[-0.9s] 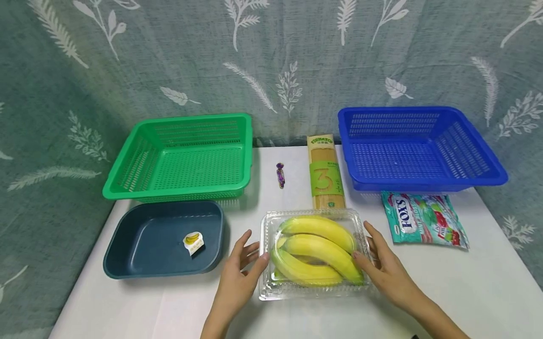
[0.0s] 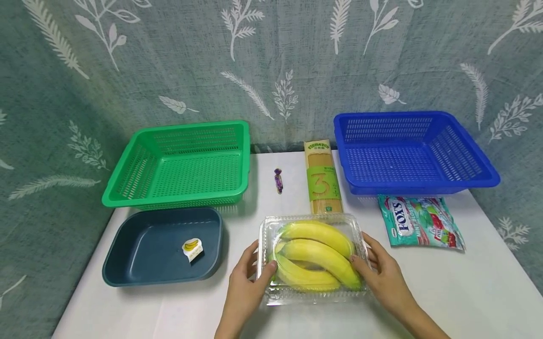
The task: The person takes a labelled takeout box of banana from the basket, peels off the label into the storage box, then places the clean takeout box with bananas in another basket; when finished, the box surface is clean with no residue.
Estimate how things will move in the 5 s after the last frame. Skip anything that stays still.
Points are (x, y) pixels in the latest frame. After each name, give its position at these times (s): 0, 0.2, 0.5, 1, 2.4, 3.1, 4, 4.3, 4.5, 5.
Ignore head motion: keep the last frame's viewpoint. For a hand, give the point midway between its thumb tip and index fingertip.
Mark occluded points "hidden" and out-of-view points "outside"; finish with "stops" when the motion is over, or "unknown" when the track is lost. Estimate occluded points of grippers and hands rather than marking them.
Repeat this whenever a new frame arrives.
clear plastic takeout box of bananas: (313, 257) (313, 258) (313, 257) (307, 250) (263, 211) (232, 191) (186, 163) (178, 153) (174, 150) (176, 148)
left hand: (261, 248) (260, 247) (260, 248) (253, 240) (203, 202) (167, 185) (122, 158) (112, 147) (110, 144) (120, 142)
right hand: (347, 241) (349, 240) (349, 240) (347, 231) (310, 192) (277, 171) (237, 144) (226, 135) (220, 131) (215, 131)

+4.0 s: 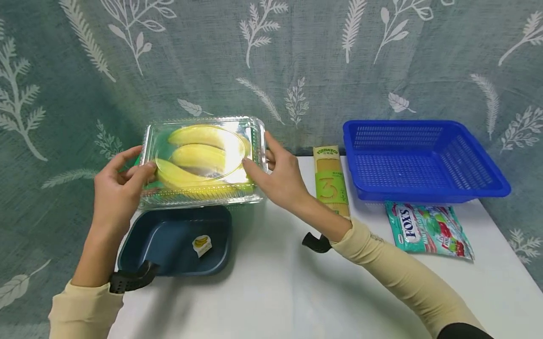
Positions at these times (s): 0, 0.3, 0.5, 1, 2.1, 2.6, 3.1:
clear plastic takeout box of bananas: (204, 160) (196, 151) (192, 148) (194, 147) (201, 165) (207, 171) hidden
left hand: (146, 154) (137, 144) (135, 142) (143, 141) (160, 158) (171, 168) unknown
right hand: (251, 145) (241, 136) (235, 132) (230, 133) (227, 153) (232, 160) unknown

